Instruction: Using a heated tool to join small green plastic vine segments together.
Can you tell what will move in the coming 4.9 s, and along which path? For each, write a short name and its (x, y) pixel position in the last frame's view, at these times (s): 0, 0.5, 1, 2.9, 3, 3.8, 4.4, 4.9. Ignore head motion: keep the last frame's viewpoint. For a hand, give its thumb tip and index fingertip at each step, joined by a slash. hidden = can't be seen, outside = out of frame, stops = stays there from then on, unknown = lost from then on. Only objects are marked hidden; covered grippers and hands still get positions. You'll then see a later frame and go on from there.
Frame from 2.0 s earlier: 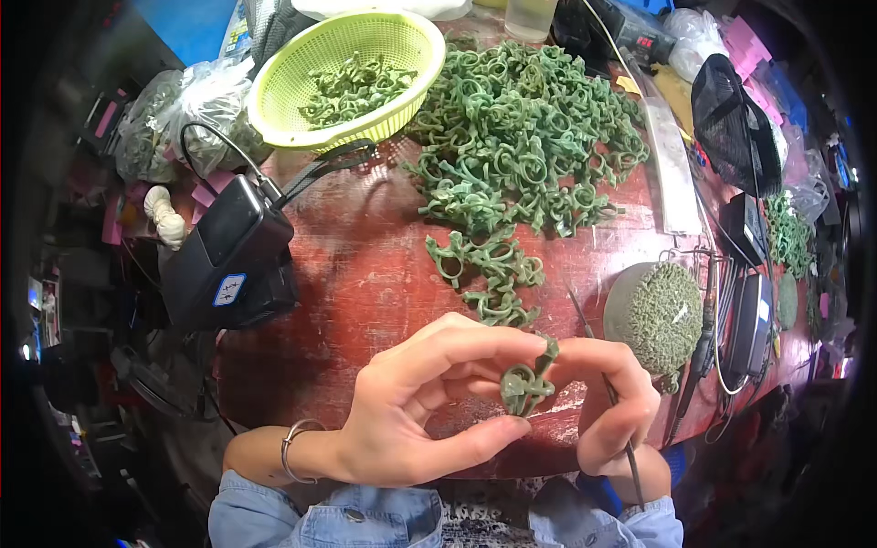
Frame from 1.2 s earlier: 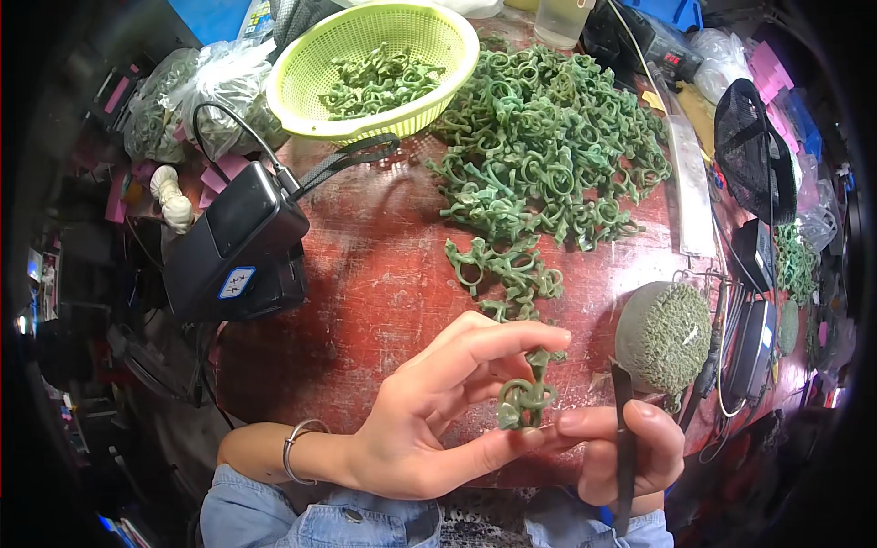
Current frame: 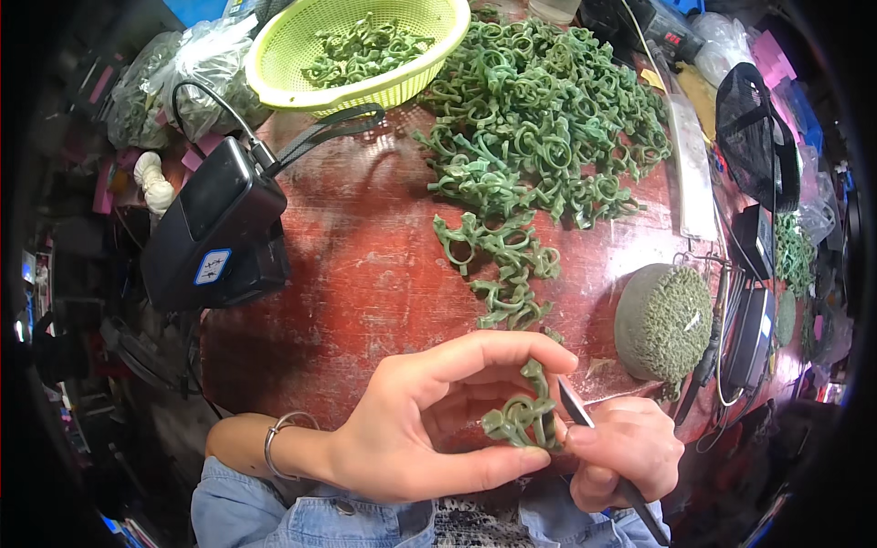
small green plastic ring segment: (526, 414) (528, 402) (520, 403) (531, 419) (533, 424) (535, 433) (534, 428) (530, 412)
flat dark metal blade: (611, 459) (596, 480) (619, 449) (665, 445) (666, 448) (662, 446) (663, 441) (661, 436)
left hand: (527, 465)/(561, 357) (526, 456)/(553, 340) (526, 451)/(557, 340) (530, 451)/(561, 391) (533, 453)/(563, 392) (493, 439)/(568, 401) (494, 441)/(574, 404) (515, 436)/(564, 376)
right hand: (579, 458)/(577, 436) (561, 490)/(560, 461) (573, 483)/(580, 425) (680, 460)/(615, 438) (679, 464)/(617, 440) (692, 467)/(623, 448) (684, 461)/(623, 434) (685, 458)/(616, 424)

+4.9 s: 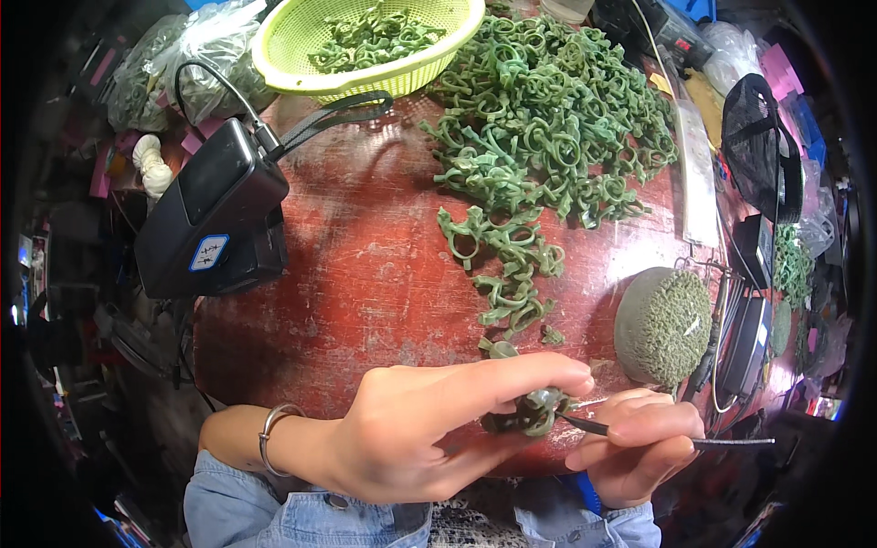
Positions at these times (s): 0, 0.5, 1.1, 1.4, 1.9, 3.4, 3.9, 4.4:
small green plastic ring segment: (534, 411) (534, 396) (531, 388) (541, 388) (531, 399) hidden hidden (539, 389)
flat dark metal blade: (665, 438) (663, 477) (673, 397) (718, 430) (641, 465) (594, 493) stops
black soldering iron: (706, 362) (706, 362) (701, 331) (717, 359) (645, 400) (580, 448) stops
left hand: (518, 435)/(571, 376) (531, 428)/(565, 344) (525, 418)/(568, 357) (530, 415)/(560, 364) (522, 417)/(541, 386) unknown
right hand: (689, 461)/(620, 426) (645, 501)/(638, 449) (693, 351)/(715, 332) (708, 376)/(713, 361) (629, 420)/(645, 425) (560, 464)/(585, 452) unknown

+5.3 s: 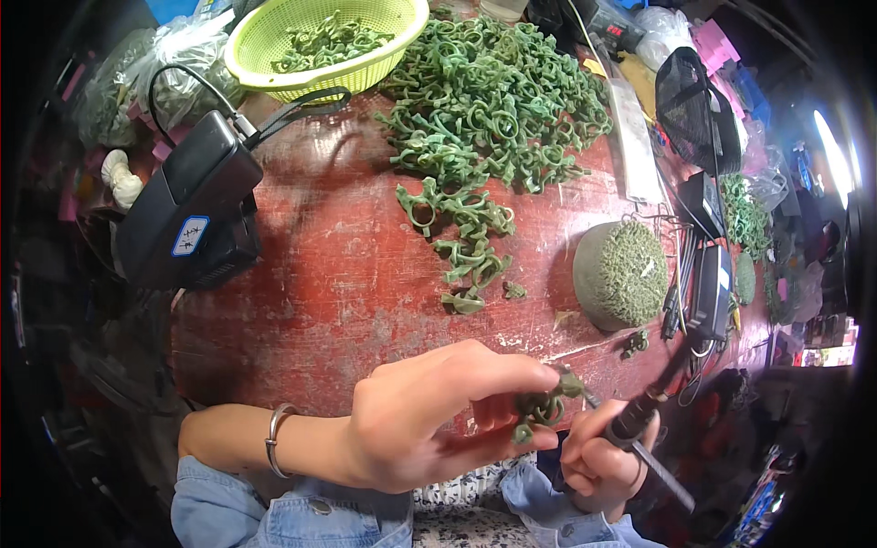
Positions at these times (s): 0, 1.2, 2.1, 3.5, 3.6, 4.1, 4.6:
small green plastic ring segment: (551, 403) (555, 411) (570, 427) (531, 382) stops
flat dark metal blade: (641, 455) (629, 477) (614, 440) (611, 430) (613, 436) (585, 460) (583, 458)
black soldering iron: (637, 414) (644, 447) (644, 440) (620, 375) (617, 381) (571, 425) (567, 424)
left hand: (530, 440)/(542, 367) (528, 422)/(560, 366) (534, 453)/(559, 392) (518, 379)/(544, 358) (515, 376)/(542, 358) (520, 378)/(541, 354) (518, 378)/(537, 353)
right hand: (581, 455)/(571, 451) (589, 464)/(591, 412) (593, 452)/(577, 416) (601, 392)/(614, 388) (600, 396)/(607, 396) (553, 444)/(560, 427) (548, 443)/(560, 424)

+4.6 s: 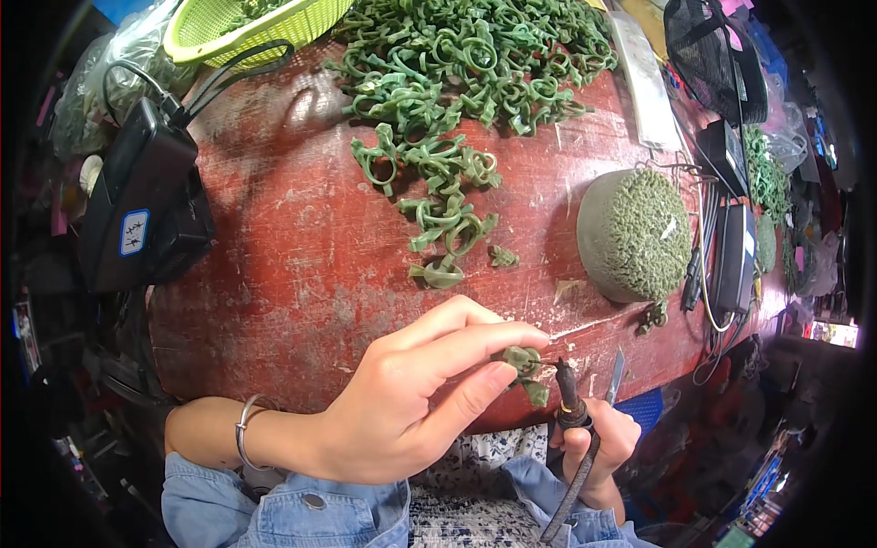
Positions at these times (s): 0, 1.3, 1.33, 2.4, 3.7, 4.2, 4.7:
small green plastic ring segment: (523, 371) (528, 360) (529, 360) (519, 356) (533, 394) (509, 390) (515, 354)
flat dark metal blade: (588, 452) (592, 458) (592, 457) (582, 458) (753, 423) (676, 285) (787, 420)
black soldering iron: (571, 411) (585, 424) (584, 425) (568, 424) (765, 385) (689, 221) (831, 288)
left hand: (504, 374)/(531, 338) (494, 368)/(527, 326) (495, 366)/(527, 324) (484, 372)/(515, 321) (519, 388)/(540, 336) (484, 393)/(524, 347) (467, 364)/(500, 297)
right hand: (548, 435)/(565, 408) (559, 441)/(568, 415) (555, 443)/(567, 415) (533, 441)/(555, 417) (723, 398)/(678, 351) (684, 236)/(699, 221) (772, 444)/(789, 282)

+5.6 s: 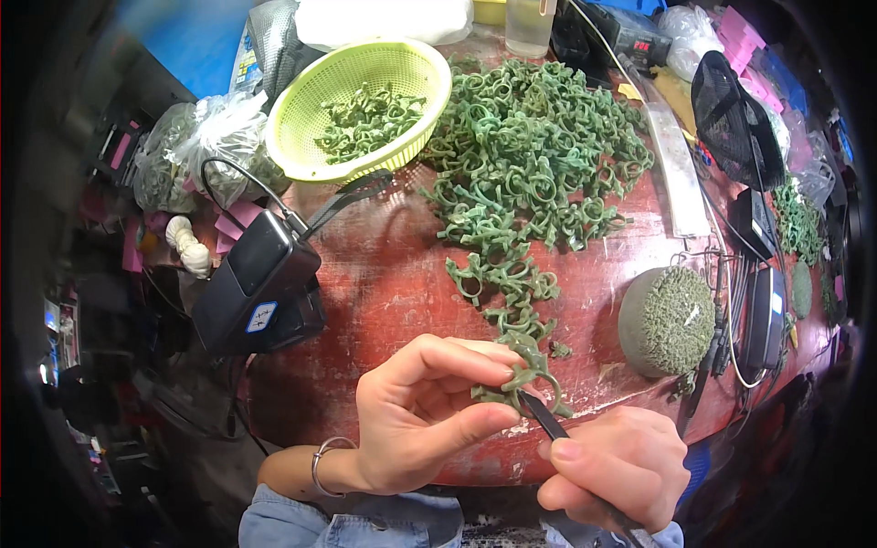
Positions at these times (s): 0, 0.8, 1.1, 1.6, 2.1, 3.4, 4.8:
small green plastic ring segment: (528, 379) (532, 383) (535, 384) (525, 396) (531, 399) (535, 427) (537, 412)
flat dark metal blade: (586, 470) (590, 467) (600, 462) (608, 460) (685, 412) (644, 483) (658, 479)
left hand: (508, 416)/(487, 368) (514, 422)/(492, 378) (497, 423)/(503, 374) (479, 387)/(500, 372) (486, 404)/(525, 365) (504, 426)/(534, 402) (492, 408)/(511, 397)
right hand: (517, 501)/(562, 451) (537, 505)/(572, 448) (537, 487)/(576, 436) (552, 461)/(567, 448) (687, 421)/(650, 394) (633, 526)/(618, 457) (629, 494)/(635, 426)

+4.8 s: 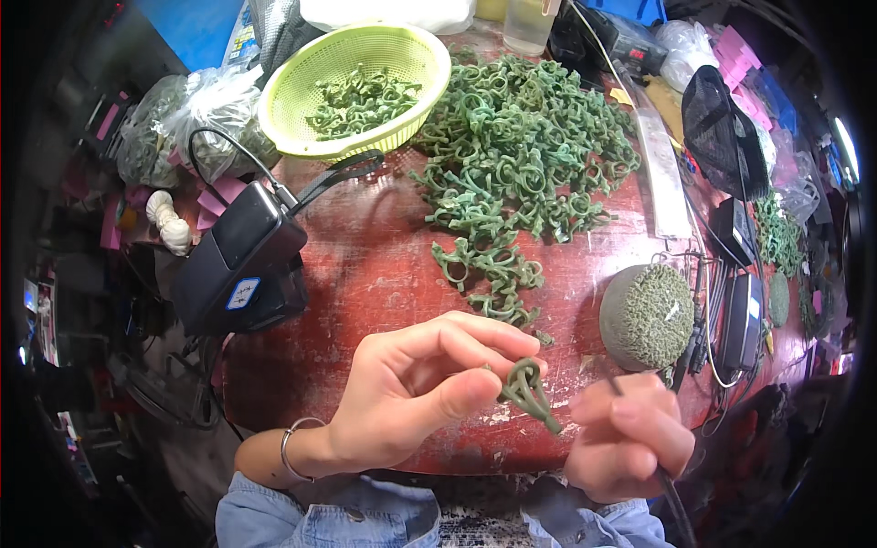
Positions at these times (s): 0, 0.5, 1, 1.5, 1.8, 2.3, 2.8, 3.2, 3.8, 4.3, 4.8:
small green plastic ring segment: (528, 392) (530, 383) (516, 385) (510, 389) (517, 417) (513, 411) (525, 411) (534, 411) (530, 397) (531, 389) (532, 387)
flat dark metal blade: (650, 458) (599, 406) (588, 406) (648, 438) (634, 454) (626, 471) (629, 466) (619, 464) (667, 440) (601, 458) (586, 458)
left hand: (486, 386)/(500, 378) (513, 396)/(528, 330) (516, 422)/(546, 347) (498, 400)/(517, 342) (505, 411)/(496, 388) (507, 413)/(491, 405) (504, 411)/(514, 407) (507, 395)/(513, 374) (505, 421)/(537, 352) (510, 422)/(518, 351) (511, 410)/(518, 351)
right hand: (623, 472)/(624, 407) (525, 404)/(549, 374) (519, 400)/(534, 370) (581, 409)/(595, 362) (596, 468)/(609, 411) (553, 481)/(570, 427) (555, 452)/(568, 417) (541, 461)/(560, 416) (626, 453)/(614, 403) (563, 481)/(563, 426) (541, 457)/(542, 424)

